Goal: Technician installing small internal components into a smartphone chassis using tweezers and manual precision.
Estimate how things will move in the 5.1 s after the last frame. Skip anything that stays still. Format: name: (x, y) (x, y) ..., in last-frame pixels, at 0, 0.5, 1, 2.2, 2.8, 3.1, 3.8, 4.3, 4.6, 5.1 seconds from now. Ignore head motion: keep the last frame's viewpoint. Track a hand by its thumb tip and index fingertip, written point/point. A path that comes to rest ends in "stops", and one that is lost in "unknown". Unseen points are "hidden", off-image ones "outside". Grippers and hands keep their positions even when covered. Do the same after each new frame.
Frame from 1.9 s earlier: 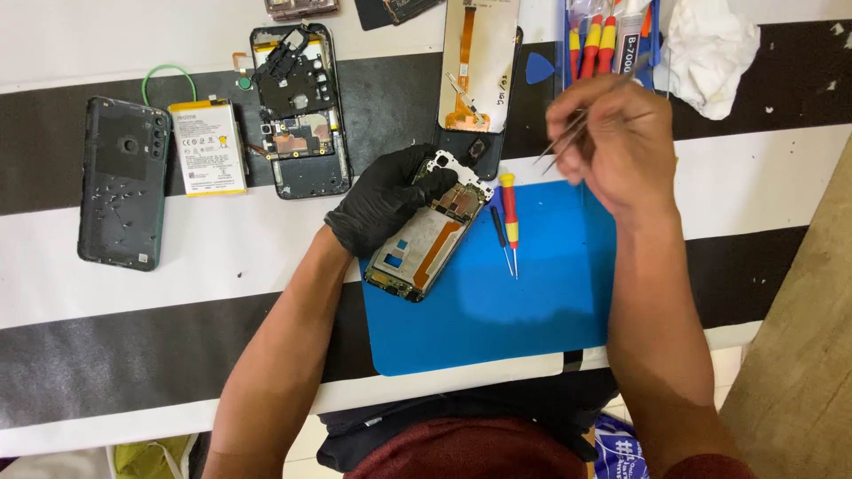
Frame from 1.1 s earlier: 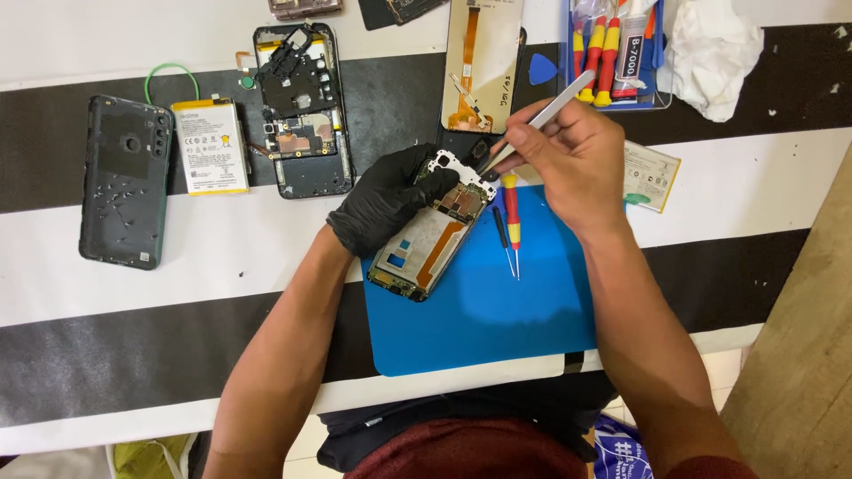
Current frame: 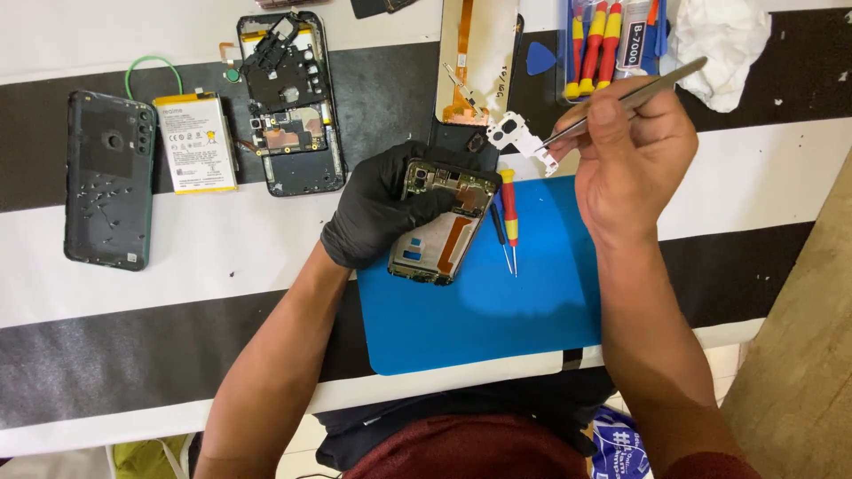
white camera cover bracket: (524, 140) (499, 172) (470, 183) stops
metal tweezers: (623, 102) (614, 133) (562, 138) (545, 129) stops
left hand: (450, 198)/(454, 159) (462, 207)/(463, 173) (463, 202)/(467, 163) (481, 197)/(474, 180) (479, 210)/(467, 167) (479, 211)/(468, 167) (479, 203)/(469, 158) stops
right hand: (600, 103)/(594, 94) (576, 140)/(577, 132) (528, 153)/(531, 140) (513, 138)/(514, 130) (517, 138)/(516, 132) (518, 138)/(517, 132) (522, 139)/(521, 133) (519, 141)/(518, 135) stops

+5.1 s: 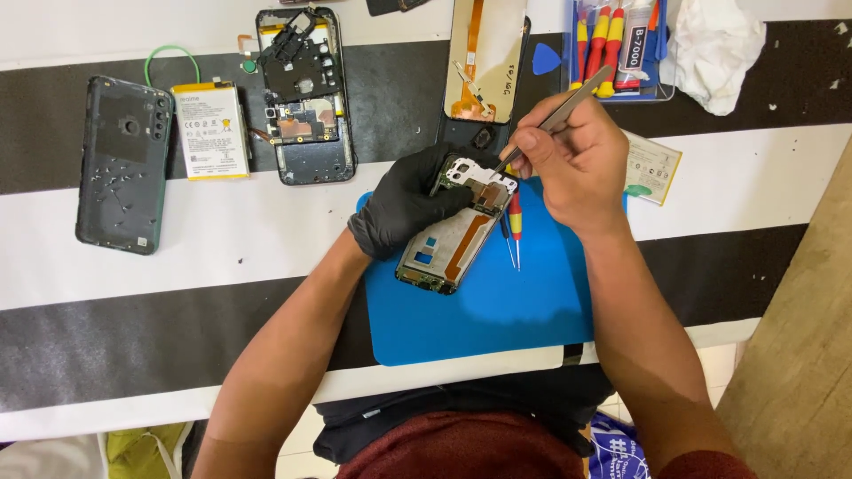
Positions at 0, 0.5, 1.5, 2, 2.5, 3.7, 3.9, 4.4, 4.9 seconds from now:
metal tweezers: (554, 118) (548, 120) (546, 123) (543, 122) (583, 116) (537, 164) (536, 158) (531, 167) (531, 183)
left hand: (485, 192)/(482, 151) (482, 196)/(484, 161) (486, 190)/(473, 174) (479, 181)/(480, 157) (469, 186)/(477, 152) (491, 183)/(476, 155) stops
right hand: (524, 132)/(525, 123) (516, 132)/(519, 122) (514, 134)/(517, 124) (510, 137)/(512, 124) (555, 120)/(550, 115) (515, 175)/(515, 168) (515, 172)/(514, 165) (507, 172)/(519, 179) (512, 173)/(516, 189)

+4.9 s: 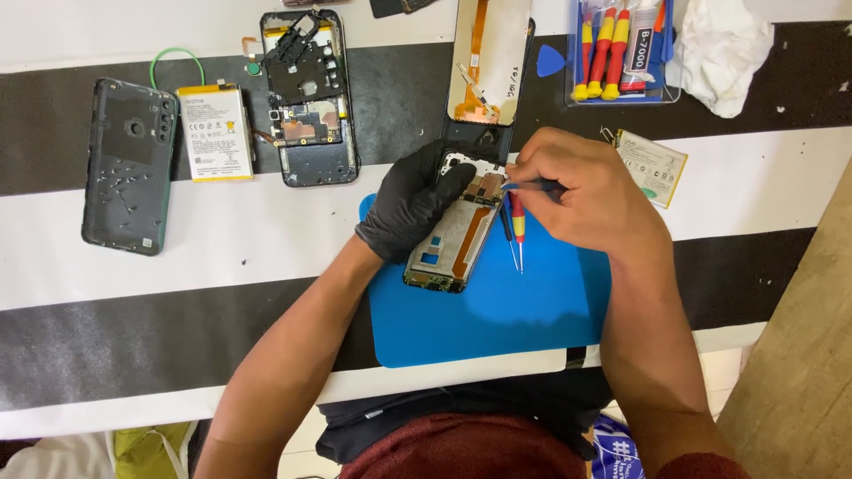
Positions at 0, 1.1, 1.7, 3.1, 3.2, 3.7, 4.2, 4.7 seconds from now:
white camera cover bracket: (477, 165) (472, 164) (470, 163) (466, 163) (466, 163) (464, 163) (462, 168) (457, 195)
metal tweezers: (534, 185) (539, 162) (535, 163) (527, 155) (525, 154) (524, 150) (526, 156) (541, 178)
left hand: (496, 180)/(478, 152) (495, 180)/(475, 151) (492, 179)/(470, 151) (490, 176)/(468, 149) (491, 176)/(466, 149) (488, 178)/(464, 150) (483, 176)/(457, 148) (471, 202)/(443, 173)
right hand: (514, 175)/(519, 191) (516, 176)/(515, 166) (512, 182)/(512, 166) (511, 178)/(507, 159) (510, 179)/(498, 160) (507, 177)/(495, 157) (508, 184)/(498, 165) (499, 193)/(499, 181)

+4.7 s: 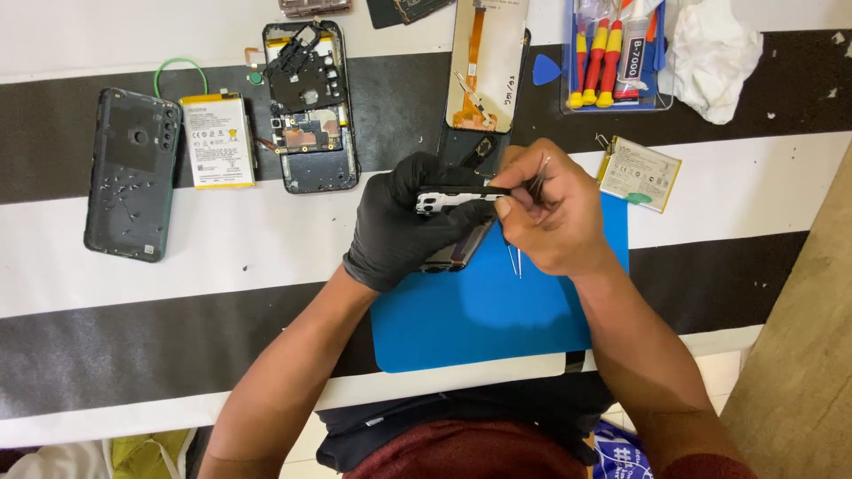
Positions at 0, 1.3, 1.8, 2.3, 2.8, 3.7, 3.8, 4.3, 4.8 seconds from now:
open smartphone chassis with orange ribbon cable: (453, 232) (449, 233) (452, 237) (457, 232) (465, 240) (471, 237) (471, 237) (457, 236) (442, 218)
white camera cover bracket: (455, 200) (448, 177) (453, 193) (463, 186) (472, 197) (477, 197) (477, 197) (461, 183) (440, 153)
metal tweezers: (538, 182) (513, 164) (514, 170) (517, 172) (513, 177) (523, 174) (523, 173) (525, 162) (601, 165)
left hand: (469, 207)/(442, 178) (484, 195)/(454, 168) (481, 170)/(466, 184) (453, 179)/(463, 167) (464, 194)/(474, 180) (467, 199)/(480, 180) (478, 198)/(482, 180) (457, 179)/(460, 169) (434, 155)/(429, 156)
right hand: (497, 197)/(496, 185) (495, 180)/(490, 183) (486, 176)/(487, 188) (490, 171)/(491, 187) (483, 185)/(486, 190) (492, 181)/(496, 187) (491, 185)/(496, 188) (500, 170)/(487, 158) (581, 167)/(573, 170)

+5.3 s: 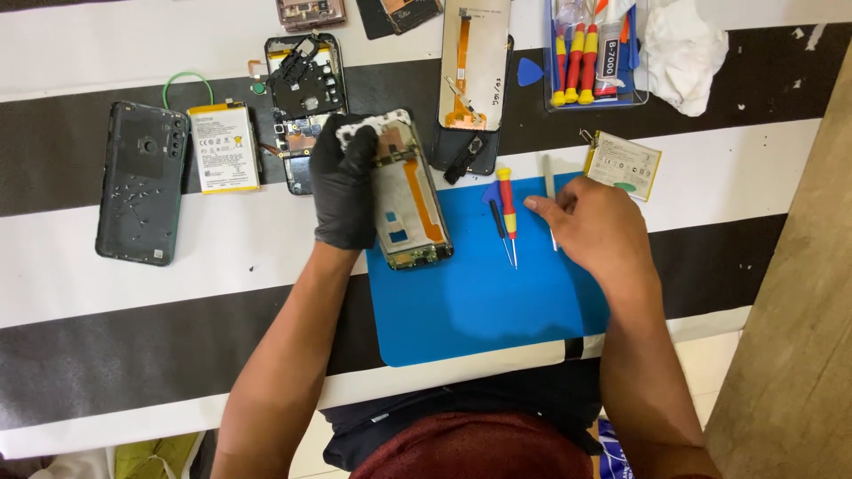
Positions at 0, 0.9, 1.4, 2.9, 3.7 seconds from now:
open smartphone chassis with orange ribbon cable: (398, 192) (434, 213) stops
white camera cover bracket: (374, 124) (425, 151) stops
metal tweezers: (551, 200) (527, 188) stops
red and yellow precision screwdriver: (509, 213) (536, 204) (525, 196) (518, 198) (530, 199)
left hand: (381, 124)/(376, 117) (426, 145)/(418, 141) (433, 152)/(418, 142) (435, 156)/(421, 146) (418, 153)/(419, 148)
right hand: (533, 195)/(560, 206) (524, 217)/(554, 171) (520, 203)/(564, 163) (513, 203)/(557, 163) (521, 206)/(564, 173)

